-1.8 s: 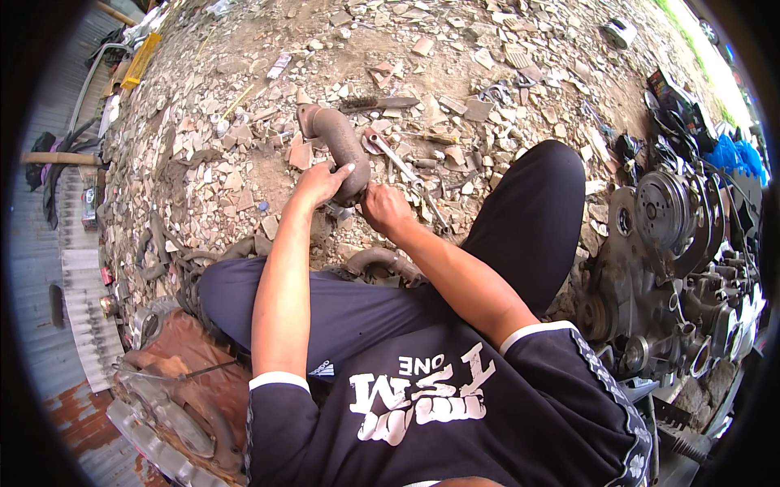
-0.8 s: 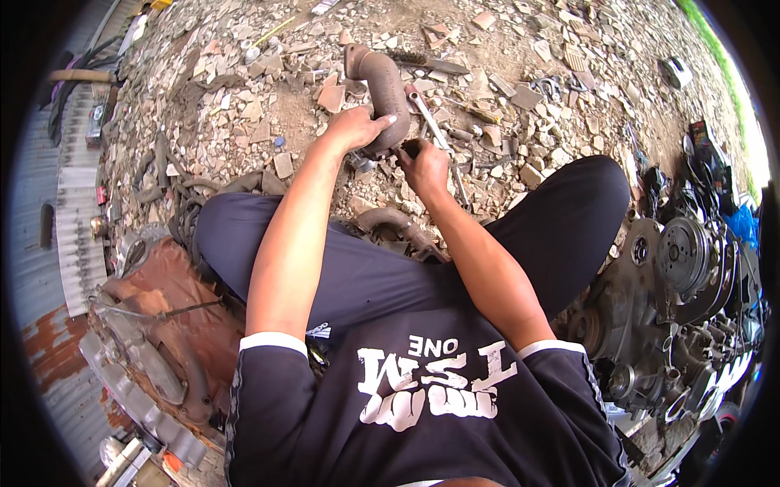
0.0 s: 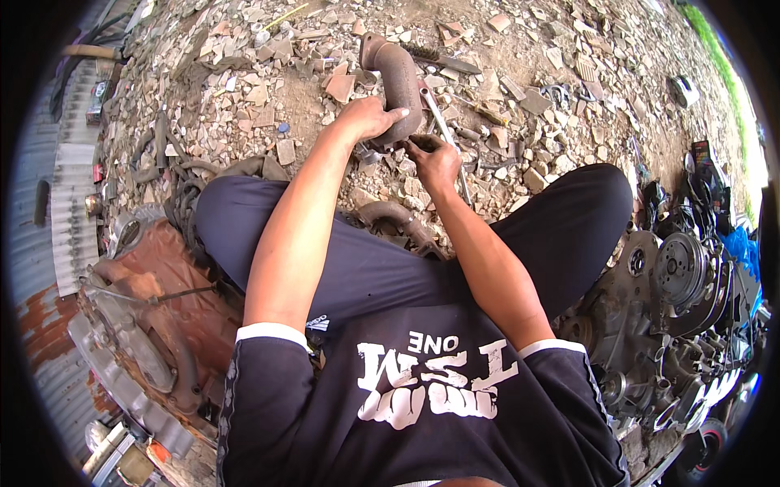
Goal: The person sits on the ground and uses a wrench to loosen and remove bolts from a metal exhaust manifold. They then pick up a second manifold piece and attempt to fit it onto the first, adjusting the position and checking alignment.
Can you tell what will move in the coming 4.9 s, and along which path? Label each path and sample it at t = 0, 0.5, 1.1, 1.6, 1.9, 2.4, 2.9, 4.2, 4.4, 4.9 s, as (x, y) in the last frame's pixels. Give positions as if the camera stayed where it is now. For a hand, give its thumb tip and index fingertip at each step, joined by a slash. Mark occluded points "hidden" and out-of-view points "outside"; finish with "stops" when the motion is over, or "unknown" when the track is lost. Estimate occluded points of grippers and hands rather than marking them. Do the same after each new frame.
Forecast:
right hand: (409, 145)/(418, 140) (411, 144)/(417, 140) (409, 143)/(416, 139) (411, 144)/(416, 140) (412, 146)/(415, 138) (412, 146)/(415, 139) (407, 146)/(420, 145) (416, 159)/(417, 153) (423, 157)/(418, 148) (411, 151)/(417, 141)

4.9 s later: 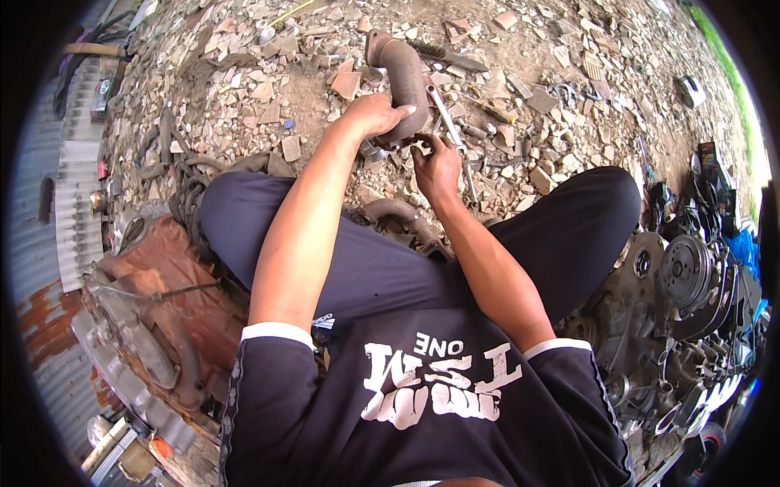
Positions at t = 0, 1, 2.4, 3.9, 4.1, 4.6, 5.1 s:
rusty curved exhaust manifold pipe: (408, 78) (403, 77) (425, 58) stops
left hand: (415, 112)/(389, 108) (413, 110)/(388, 106) (389, 74)/(370, 45) (402, 32)/(383, 56) (409, 52)/(390, 61) (463, 95)/(435, 75) (473, 95)/(475, 73)
right hand: (416, 149)/(423, 139) (412, 142)/(425, 137) (448, 73)/(448, 66) (581, 112)/(558, 89) (596, 130)/(579, 105) (581, 111)/(560, 91) (705, 160)/(695, 141)

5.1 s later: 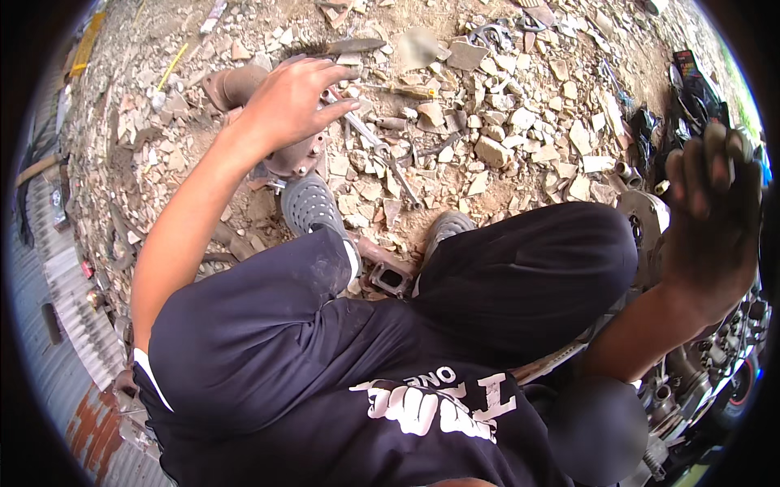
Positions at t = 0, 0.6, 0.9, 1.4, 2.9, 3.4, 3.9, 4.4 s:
chunky beige stone: (491, 151) (491, 151) (491, 151) (490, 150) hidden (515, 192) stops
left hand: (347, 104)/(344, 72) (319, 113)/(307, 98) (330, 136)/(330, 118) (356, 129)/(357, 110) stops
right hand: (729, 160)/(709, 120) (555, 110)/(528, 110) (495, 187)/(498, 180) (490, 166)/(499, 151) (487, 163)/(506, 145) (462, 183)/(465, 156) (448, 198)/(448, 185) (435, 204)/(443, 195)

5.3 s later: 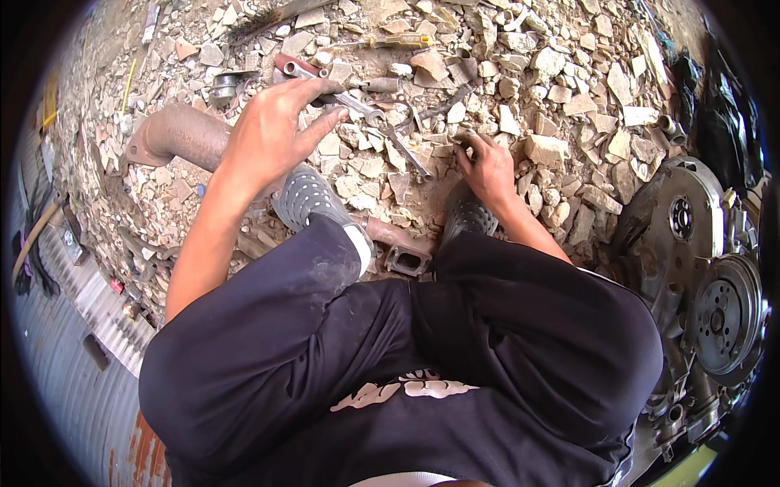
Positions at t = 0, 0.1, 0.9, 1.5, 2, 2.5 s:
left hand: (334, 116)/(331, 90) (334, 115)/(332, 89) (337, 114)/(335, 89) (341, 112)/(328, 84) (346, 96)/(333, 73) (325, 69)/(321, 55)
right hand: (454, 156)/(458, 144) (458, 152)/(462, 134) (453, 161)/(452, 142) (467, 98)/(463, 84) (469, 77)/(463, 65) (493, 112)/(474, 93)

